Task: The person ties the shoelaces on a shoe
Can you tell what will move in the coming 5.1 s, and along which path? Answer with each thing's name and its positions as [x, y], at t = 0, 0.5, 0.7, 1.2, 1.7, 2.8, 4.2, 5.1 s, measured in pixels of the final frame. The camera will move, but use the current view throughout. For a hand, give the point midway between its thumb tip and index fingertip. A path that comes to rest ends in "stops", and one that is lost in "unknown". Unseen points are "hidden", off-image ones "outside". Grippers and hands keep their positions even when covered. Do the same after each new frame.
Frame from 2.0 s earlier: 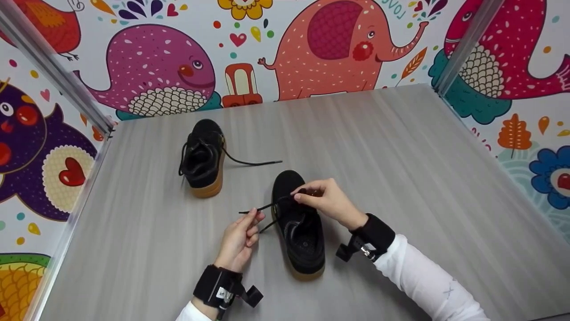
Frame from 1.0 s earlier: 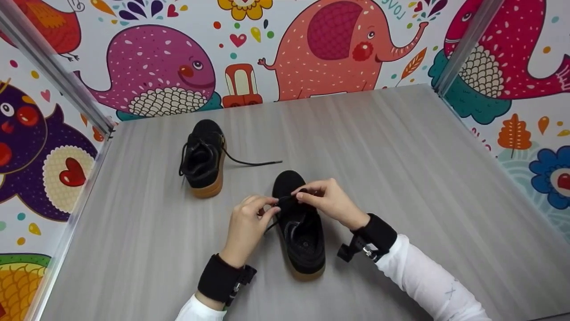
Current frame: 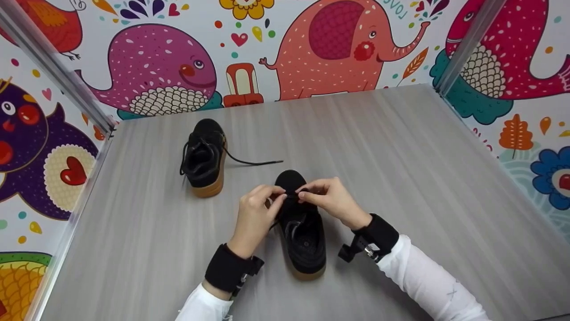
left hand: [285, 198] [295, 193] [297, 194] [299, 198] [301, 208] [301, 207] [297, 205] [298, 201]

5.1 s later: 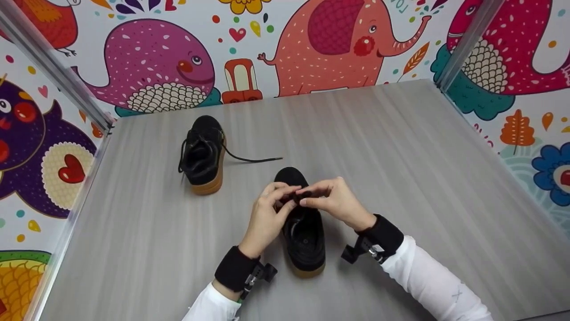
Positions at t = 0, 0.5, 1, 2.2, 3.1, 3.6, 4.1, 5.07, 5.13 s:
left hand: [297, 198] [299, 202] [298, 201] [300, 200] [305, 197] [308, 195] [304, 201] [281, 206] [280, 206]
right hand: [298, 202] [298, 204] [298, 204] [307, 196] [306, 202] [305, 202] [306, 202] [322, 202] [323, 202]

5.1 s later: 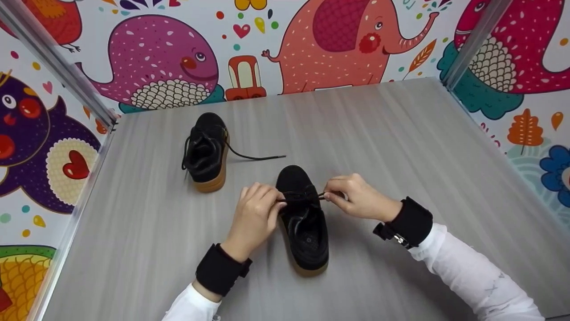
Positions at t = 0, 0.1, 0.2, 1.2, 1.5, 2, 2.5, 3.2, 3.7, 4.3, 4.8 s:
black sneaker with gum sole: [303, 220] [303, 220] [303, 220] [303, 220] [302, 220] [303, 220] [303, 220] [303, 220] [301, 220] [302, 220] [314, 200]
left hand: [284, 205] [283, 205] [281, 205] [271, 217] [282, 215] [273, 218] [266, 222] [279, 214] [280, 226] [291, 225] [306, 205]
right hand: [325, 201] [326, 201] [328, 201] [334, 207] [326, 208] [334, 205] [336, 210] [327, 204] [322, 218] [315, 218] [328, 203]

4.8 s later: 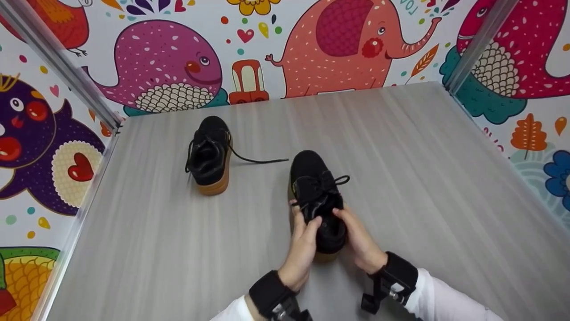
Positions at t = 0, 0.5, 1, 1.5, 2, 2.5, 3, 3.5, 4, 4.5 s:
black sneaker with gum sole: [317, 203] [353, 154] [376, 138] stops
left hand: [309, 208] [339, 168] [371, 168] [378, 172] unknown
right hand: [331, 207] [370, 164] [394, 138] [397, 139] [394, 140] [397, 132] [341, 160] [278, 185] [242, 178] [226, 175]

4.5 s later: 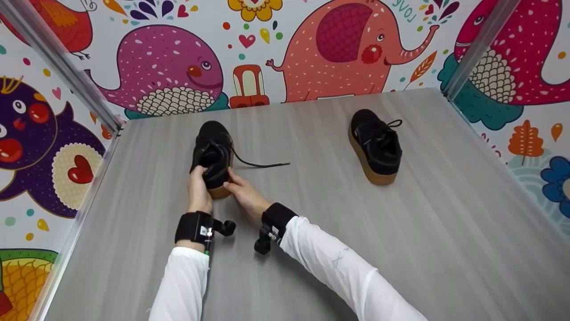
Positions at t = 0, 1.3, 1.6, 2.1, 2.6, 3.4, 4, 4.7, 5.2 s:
black sneaker with gum sole: [214, 159] [280, 187] [288, 196] [294, 204] [298, 207] [298, 209] stops
left hand: [207, 171] [269, 202] [282, 210] [289, 216] [293, 223] [293, 224] [282, 201] [286, 199] [285, 182]
right hand: [226, 179] [302, 218] [313, 230] [321, 240] [324, 245] [326, 246] [315, 204] [316, 191] [307, 175]

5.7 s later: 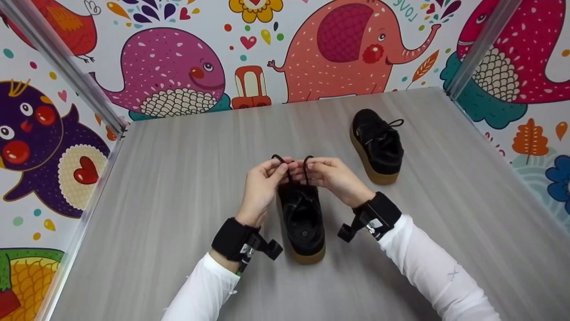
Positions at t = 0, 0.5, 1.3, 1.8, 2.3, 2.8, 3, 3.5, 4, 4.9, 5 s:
left hand: [289, 166] [302, 153] [316, 154] [308, 158] [304, 171] [286, 155] [276, 150] [261, 177] [268, 194] [267, 199] [266, 199]
right hand: [300, 170] [296, 176] [292, 182] [292, 182] [291, 178] [294, 176] stops

